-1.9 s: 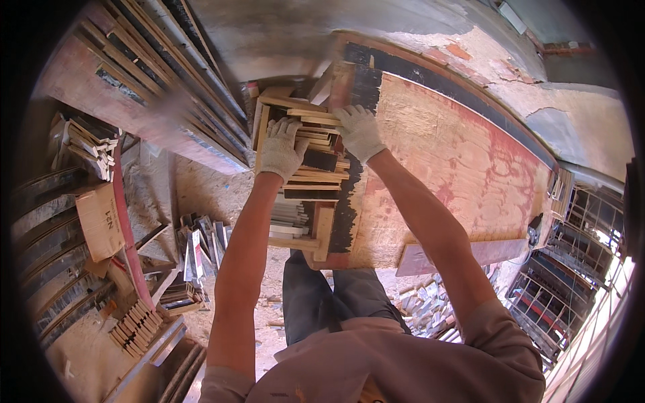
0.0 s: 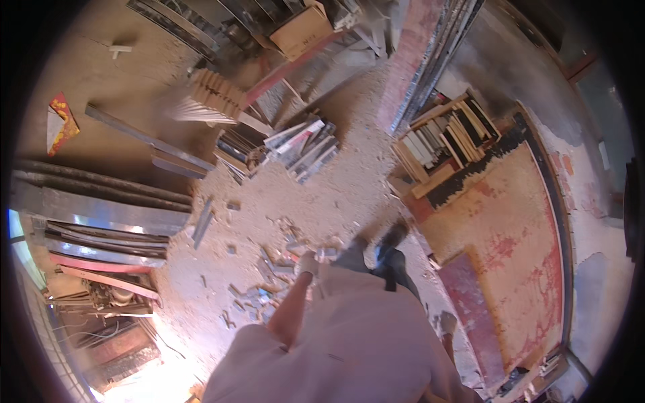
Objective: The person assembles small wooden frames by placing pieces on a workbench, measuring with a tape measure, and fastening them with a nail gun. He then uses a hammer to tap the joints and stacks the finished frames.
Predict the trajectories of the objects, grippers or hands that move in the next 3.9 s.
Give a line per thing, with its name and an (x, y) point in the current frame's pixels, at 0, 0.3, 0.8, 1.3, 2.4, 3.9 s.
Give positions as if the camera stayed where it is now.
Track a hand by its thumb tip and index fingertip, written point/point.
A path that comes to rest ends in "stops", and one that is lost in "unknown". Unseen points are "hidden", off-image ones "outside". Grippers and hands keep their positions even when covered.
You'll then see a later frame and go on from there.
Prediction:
left hand: (321, 256)/(318, 252) (317, 263)/(318, 261) (374, 232)/(377, 229) (446, 309)/(461, 289) (421, 347)/(414, 347) (369, 330)/(362, 322)
right hand: (440, 313)/(440, 309) (400, 355)/(396, 361) (356, 353)/(353, 351) (374, 378)/(374, 375) (504, 375)/(514, 374) (479, 310)/(481, 305)

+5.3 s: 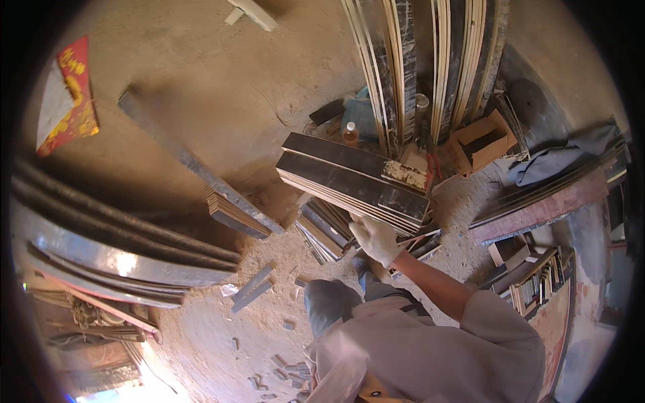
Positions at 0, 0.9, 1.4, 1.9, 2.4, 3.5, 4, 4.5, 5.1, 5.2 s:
plastic bottle of amber tea: (351, 136) (315, 115) (295, 183) (296, 225) (295, 221) (295, 215) (284, 212) (291, 201) (144, 196) (114, 186)
small white bottle cap: (351, 126) hidden hidden hidden hidden (320, 197) hidden hidden (378, 137) (381, 145)
left hand: (311, 338)/(310, 337) (238, 201)/(227, 190) (314, 195)/(302, 170) (311, 245)/(316, 220) (312, 242)/(316, 210) (307, 236)/(304, 201) (303, 235)/(301, 205) (307, 223)/(303, 197) (188, 173)/(174, 124) (162, 170)/(144, 122)
right hand: (352, 229)/(357, 229) (331, 108)/(343, 109) (297, 157)/(331, 171) (312, 216)/(323, 202) (309, 219)/(311, 201) (297, 196)/(306, 187) (281, 208)/(276, 190) (286, 196)/(277, 178) (360, 150)/(363, 122) (365, 159)/(369, 131)

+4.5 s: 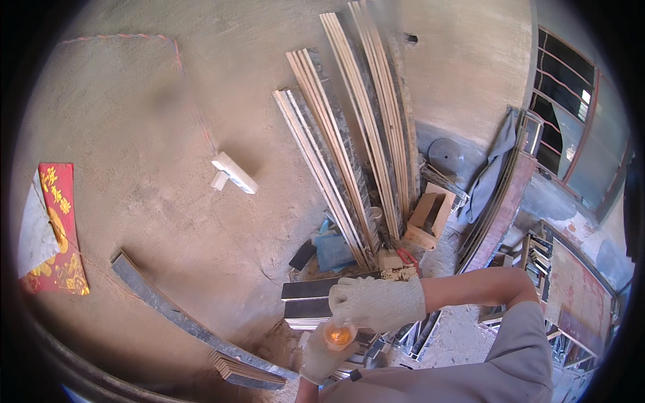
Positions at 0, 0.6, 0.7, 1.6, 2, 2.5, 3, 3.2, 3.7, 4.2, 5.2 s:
plastic bottle of amber tea: (340, 334) (311, 351) (306, 346) (242, 313) (277, 331) (324, 316) (324, 320) (326, 322) (338, 339) (345, 339) (331, 259)
small white bottle cap: hidden (386, 261) (389, 265) (383, 262) (385, 264) (335, 290) (337, 294) (334, 301) (347, 317) (359, 319) hidden
left hand: (356, 345)/(342, 329) (315, 329)/(308, 294) (319, 327)/(313, 294) (275, 249)/(217, 221) (297, 305)/(279, 263) (354, 326)/(325, 299) (341, 328)/(320, 306) (341, 329)/(322, 306) (355, 349)/(340, 327) (359, 350)/(349, 330) (284, 401)/(265, 400)
right hand: (351, 326)/(338, 318) (390, 272)/(384, 255) (393, 276)/(387, 259) (384, 270)/(381, 254) (387, 269)/(383, 257) (348, 300)/(331, 285) (349, 306)/(343, 280) (346, 319)/(337, 293) (351, 322)/(355, 307) (355, 329)/(355, 307) (326, 247)/(344, 252)

